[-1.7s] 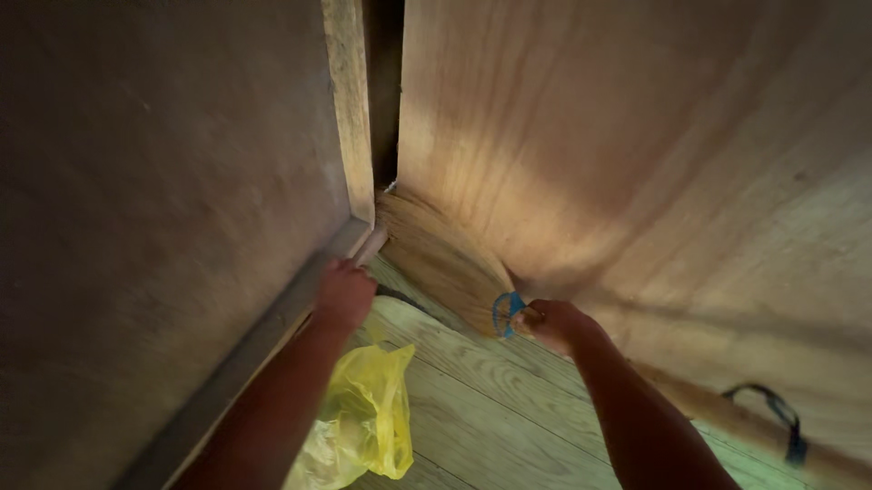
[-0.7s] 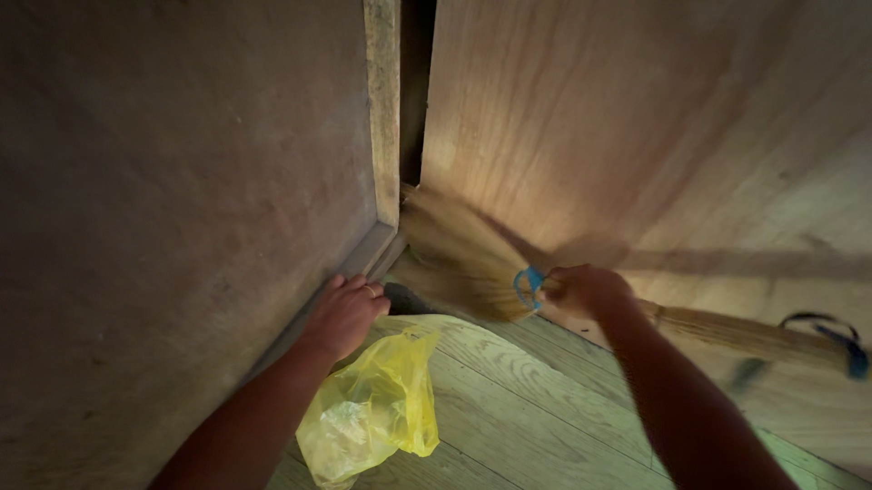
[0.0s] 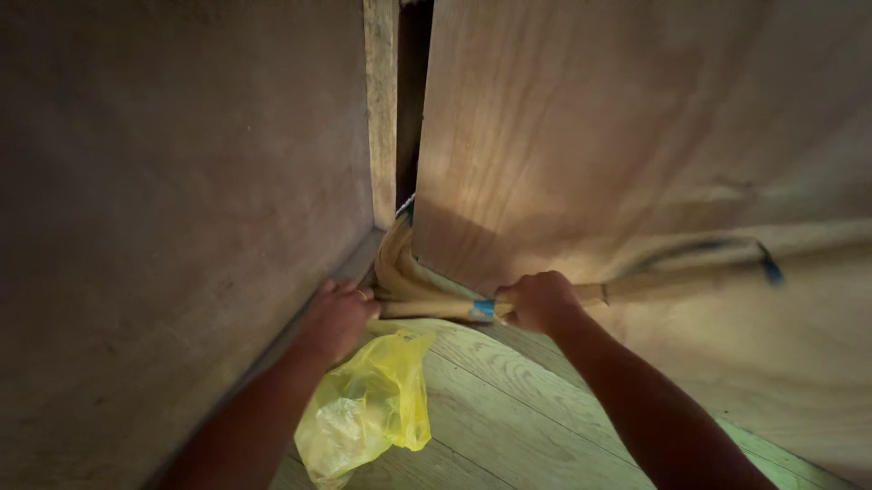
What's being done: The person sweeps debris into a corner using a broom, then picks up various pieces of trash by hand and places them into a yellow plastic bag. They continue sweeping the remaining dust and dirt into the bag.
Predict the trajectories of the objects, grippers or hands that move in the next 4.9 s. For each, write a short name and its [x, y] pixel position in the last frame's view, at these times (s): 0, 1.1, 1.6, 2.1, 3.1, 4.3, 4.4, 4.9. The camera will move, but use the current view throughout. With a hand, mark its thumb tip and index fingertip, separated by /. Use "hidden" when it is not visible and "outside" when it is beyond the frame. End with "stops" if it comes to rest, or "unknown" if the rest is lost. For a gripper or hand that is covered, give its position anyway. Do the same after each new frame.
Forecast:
straw broom with blue binding: [538, 302] [538, 309] [527, 293] [553, 299] [526, 291] [569, 277] [547, 300] [551, 299]
left hand: [359, 320]/[373, 315] [368, 314]/[371, 316] [366, 319]/[372, 319] [366, 318]/[371, 320] [357, 315]/[365, 314] [371, 305]/[373, 306] [372, 305]/[374, 305] [376, 293]/[378, 292]
right hand: [503, 322]/[501, 305] [500, 305]/[507, 295] [499, 318]/[489, 290] [524, 286]/[529, 284] [480, 318]/[478, 303] [545, 283]/[544, 256] [520, 297]/[520, 273] [522, 297]/[523, 279]

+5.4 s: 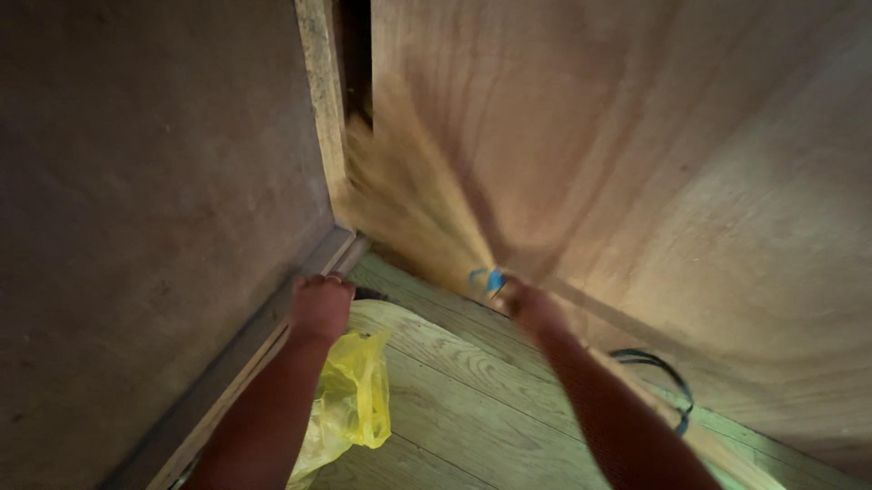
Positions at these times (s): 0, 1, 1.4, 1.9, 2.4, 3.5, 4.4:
straw broom with blue binding: [520, 301] [522, 323] [558, 298] [547, 312] [546, 295] [633, 381] [808, 374]
yellow plastic bag: [349, 400] [349, 400] [349, 400] [349, 400] [332, 406] [330, 356] [341, 330]
wood-patterned vinyl floor sheet: [463, 402] [461, 403] [464, 421] stops
left hand: [340, 297]/[343, 297] [335, 293]/[339, 288] [315, 309]/[325, 298] [364, 407]/[345, 324] [332, 360]/[338, 341] [320, 303]/[319, 289] [316, 278]/[317, 269]
right hand: [495, 297]/[497, 272] [499, 318]/[494, 300] [541, 303]/[544, 277] [530, 313]/[524, 286] [537, 295]/[546, 271] [620, 362]/[615, 361] [796, 410]/[794, 392]

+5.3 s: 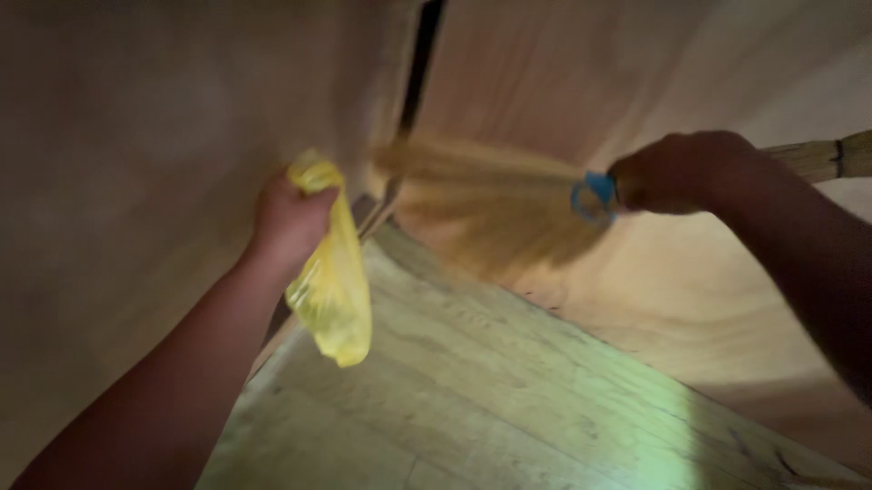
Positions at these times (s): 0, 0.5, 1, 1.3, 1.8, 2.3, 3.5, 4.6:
straw broom with blue binding: [627, 185] [759, 361] [746, 357] [748, 352] [673, 332] stops
yellow plastic bag: [330, 272] [409, 285] [425, 296] [424, 289] [422, 285] [385, 278] [429, 300] [451, 301]
left hand: [336, 192]/[335, 190] [421, 223]/[417, 219] [437, 247]/[431, 238] [442, 242]/[439, 230] [430, 233]/[425, 222] [399, 236]/[398, 224] [441, 283]/[437, 268] [469, 344]/[514, 289]
right hand: [616, 215]/[618, 202] [713, 413]/[711, 392] [699, 369]/[699, 373] [710, 371]/[709, 375] [635, 367]/[636, 370] [558, 354]/[544, 321] [403, 340]/[429, 269] [461, 345]/[463, 331]

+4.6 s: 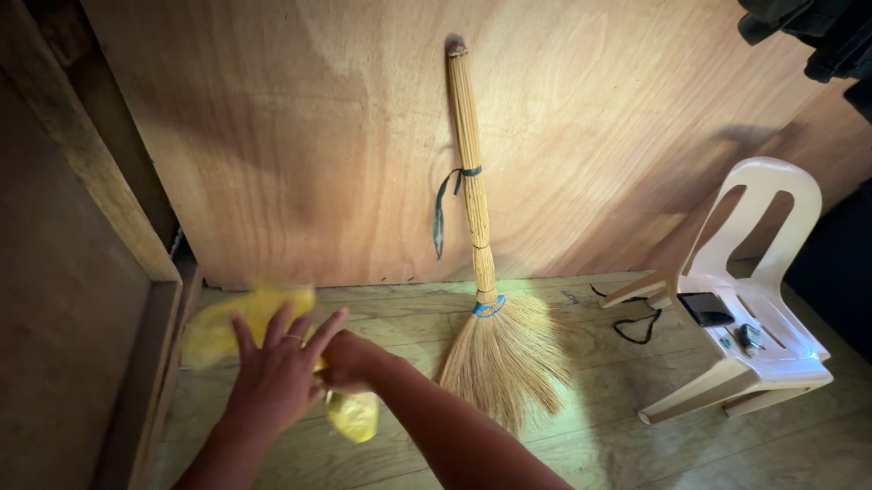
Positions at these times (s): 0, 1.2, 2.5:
yellow plastic bag: [293, 351] [334, 323] [322, 363]
left hand: [321, 385]/[333, 319] [365, 359]/[367, 351] [303, 344]/[313, 318]
right hand: [320, 384]/[317, 370] [377, 302]/[372, 302] [324, 329]/[322, 318]

